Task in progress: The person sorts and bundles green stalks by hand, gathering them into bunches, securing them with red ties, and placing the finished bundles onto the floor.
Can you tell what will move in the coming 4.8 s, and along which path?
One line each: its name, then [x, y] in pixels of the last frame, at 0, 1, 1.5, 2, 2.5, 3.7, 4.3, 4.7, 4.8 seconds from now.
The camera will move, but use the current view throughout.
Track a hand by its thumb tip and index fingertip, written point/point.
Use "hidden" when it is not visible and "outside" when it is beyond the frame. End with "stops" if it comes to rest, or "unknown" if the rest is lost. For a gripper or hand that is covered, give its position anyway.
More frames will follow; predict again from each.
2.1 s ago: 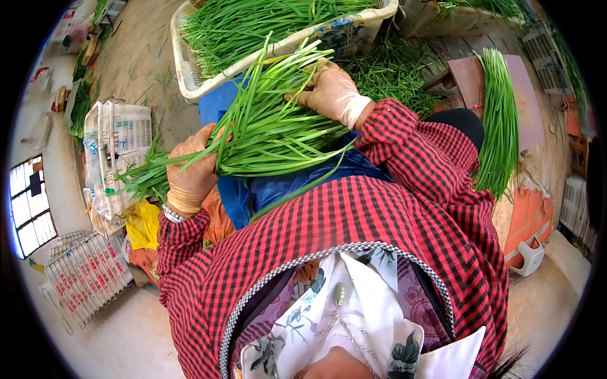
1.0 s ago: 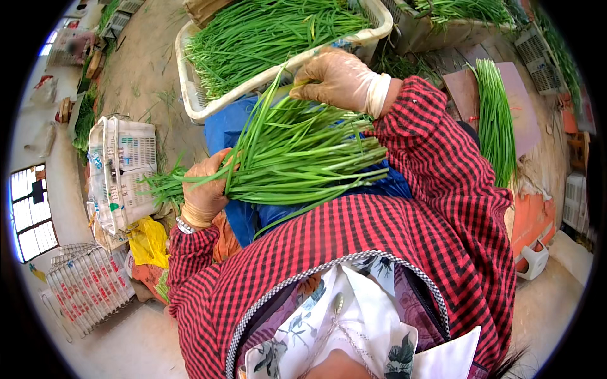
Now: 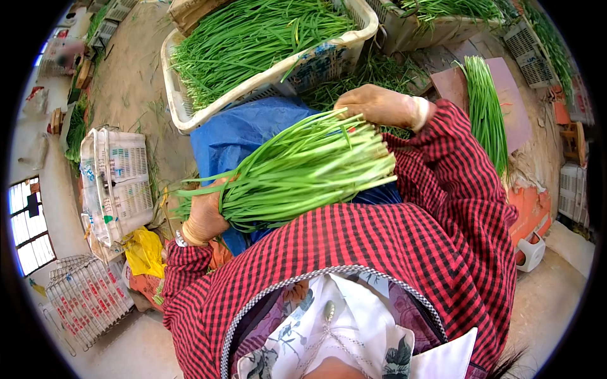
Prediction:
bunch of green stalks: [294, 172] [293, 157] [298, 146] [298, 143] [295, 143] [295, 135] [305, 136] [270, 120] [269, 119]
left hand: [240, 203]/[239, 177] [243, 196]/[245, 175] [261, 196]/[260, 168] [269, 198]/[266, 166] [268, 194]/[264, 165] [259, 203]/[260, 175] [265, 203]/[266, 169] [242, 186]/[258, 187] [242, 191]/[258, 191]
right hand: [336, 114]/[336, 119] [356, 105]/[355, 108] [435, 46]/[433, 37] [362, 51]/[357, 51] [358, 92]/[365, 83] [401, 60]/[397, 57] [357, 30]/[349, 32] [401, 75]/[393, 68] [392, 66]/[385, 57]

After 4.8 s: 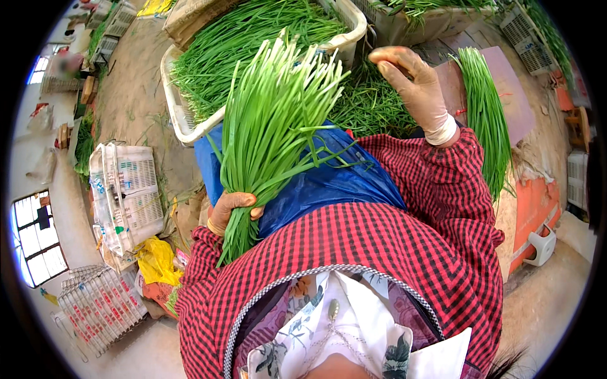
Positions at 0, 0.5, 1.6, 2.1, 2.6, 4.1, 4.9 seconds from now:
bunch of green stalks: [267, 128] [280, 141] [230, 110] [346, 42] [424, 59] [333, 144] [245, 116]
left hand: [245, 197]/[261, 197] [255, 217]/[259, 185] [227, 173]/[242, 158] [362, 120]/[339, 84] [255, 89]/[290, 62] [264, 78]/[281, 53] [131, 82]/[136, 59]
right hand: [379, 67]/[372, 58] [334, 97]/[330, 86] [341, 99]/[337, 116] [339, 65]/[331, 58] [425, 95]/[414, 71] [339, 76]/[340, 27] [312, 114]/[312, 101]

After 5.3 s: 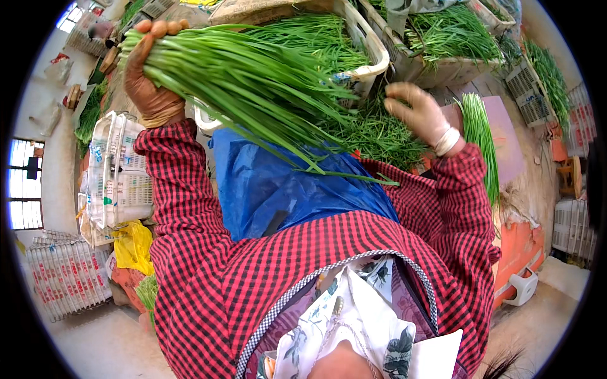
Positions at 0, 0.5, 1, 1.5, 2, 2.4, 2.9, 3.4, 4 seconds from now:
bunch of green stalks: [245, 78] [378, 94] [445, 143] [510, 207] [469, 156] [469, 159] [474, 151] [474, 151] [476, 157]
bunch of green stalks: [481, 140] [481, 140] [481, 140] [481, 140] [481, 140] [481, 140] [481, 140] [481, 140] [504, 126]
red tie: [458, 151] [458, 151] [458, 151] [458, 151] [459, 144] [459, 139] [462, 134] [456, 143] [476, 132]
left hand: [155, 39]/[159, 23] outside [321, 123]/[322, 119] [366, 106]/[366, 105] [452, 165]/[447, 154] [447, 154]/[444, 154] [444, 138]/[445, 143] [446, 146]/[446, 150] [462, 140]/[460, 145]
right hand: [389, 112]/[391, 92] [365, 45]/[371, 4] [534, 171]/[530, 149] [582, 219]/[580, 203] [468, 123]/[488, 116] [468, 125]/[488, 125] [491, 144]/[487, 153] [492, 145]/[491, 145] [495, 130]/[492, 129]

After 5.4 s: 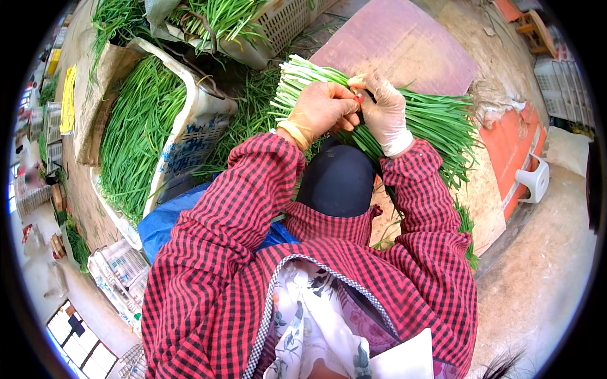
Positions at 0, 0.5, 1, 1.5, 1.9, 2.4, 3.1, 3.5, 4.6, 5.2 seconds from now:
bunch of green stalks: [389, 116] [383, 112] [374, 107] [386, 108] [390, 104] [382, 107] [383, 114] [381, 113] [398, 75] [475, 88]
bunch of green stalks: [381, 121] [375, 117] [364, 115] [371, 121] [370, 115] [376, 109] [378, 117] [377, 117] [393, 74] [460, 85]
red tie: [358, 97] [354, 94] [354, 94] [354, 94] [353, 93] [361, 101] [360, 106] [361, 105] [368, 71] [383, 75]
left hand: [356, 104]/[355, 108] [351, 99]/[353, 104] [353, 94]/[357, 98] [375, 89]/[379, 105] [329, 51]/[322, 59] [289, 78]/[292, 61] [317, 87]/[314, 89] [201, 88]/[199, 84] [382, 104]/[382, 68] [395, 103]/[386, 52]
right hand: [355, 92]/[353, 84] [360, 95]/[355, 85] [360, 86]/[353, 75] [381, 73]/[376, 75] [379, 58]/[379, 50] [372, 115]/[371, 117] [367, 127]/[368, 126] [366, 130]/[367, 127] [362, 126]/[390, 92] [383, 110]/[385, 100]

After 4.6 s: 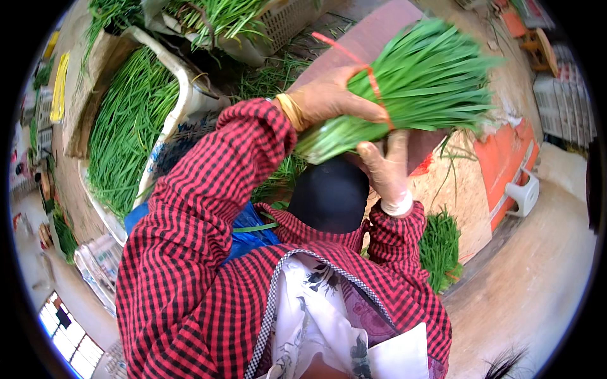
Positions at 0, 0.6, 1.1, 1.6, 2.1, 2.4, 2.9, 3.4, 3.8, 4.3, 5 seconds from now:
bunch of green stalks: [403, 90] [477, 109] [398, 84] [386, 85] [383, 85] [373, 91] [392, 87] [396, 85] [394, 100] [409, 162] [400, 285]
bunch of green stalks: [403, 95] [479, 115] [398, 89] [385, 90] [381, 89] [372, 96] [391, 90] [395, 89] [392, 103] [409, 162] [398, 286]
red tie: [375, 85] [376, 87] [346, 89] [353, 82] [355, 86] [356, 88] [349, 80] [344, 96] [393, 152] [299, 174] [434, 309]
left hand: [386, 121]/[388, 82] [399, 120]/[395, 65] [342, 124]/[327, 61] [341, 113]/[330, 103] [322, 119]/[315, 119] [248, 169]/[244, 171] [293, 106]/[292, 68] [333, 125]/[334, 74] [353, 152]/[348, 79] [340, 159]/[397, 138] [314, 166]/[346, 142]
right hand: [362, 141]/[392, 106] [382, 122]/[384, 110] [373, 105]/[363, 92] [368, 84]/[369, 65] [371, 90]/[381, 66] [371, 90]/[380, 67] [338, 90]/[337, 83] [343, 103]/[340, 96] [371, 154]/[366, 169] [370, 227]/[451, 161] [426, 284]/[422, 277]

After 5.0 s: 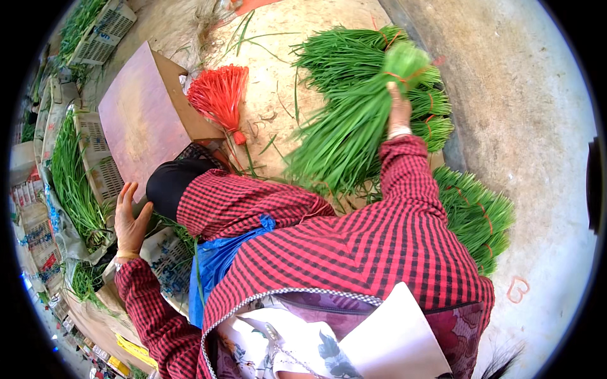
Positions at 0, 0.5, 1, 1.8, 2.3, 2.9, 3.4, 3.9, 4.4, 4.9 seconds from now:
bunch of green stalks: [360, 123] [380, 88] [369, 59] [369, 59] [369, 59] [369, 59] [369, 59] hidden hidden hidden
bunch of green stalks: [360, 127] [380, 91] [369, 61] [369, 61] [369, 61] [369, 61] [369, 61] hidden hidden hidden
red tie: [403, 78] [430, 79] [414, 57] [414, 57] hidden hidden hidden hidden hidden hidden
red tie: hidden hidden hidden hidden [255, 94] [220, 144] [186, 122] [109, 125] [114, 180] [114, 180]
left hand: [145, 208]/[133, 184] [137, 257]/[130, 247] [134, 261]/[129, 250] [159, 271]/[156, 263] [164, 272]/[161, 264] [184, 108]/[183, 92] [196, 126]/[195, 132] [133, 140]/[140, 146] [126, 259]/[119, 259] [154, 255]/[134, 250]
right hand: [388, 82]/[388, 84] [406, 79]/[438, 92] [410, 80]/[422, 93] [304, 80]/[306, 78] [255, 92]/[261, 93] [218, 119]/[221, 118] [201, 115]/[204, 115] [251, 137]/[252, 131] [121, 144]/[122, 141] [146, 260]/[141, 258]

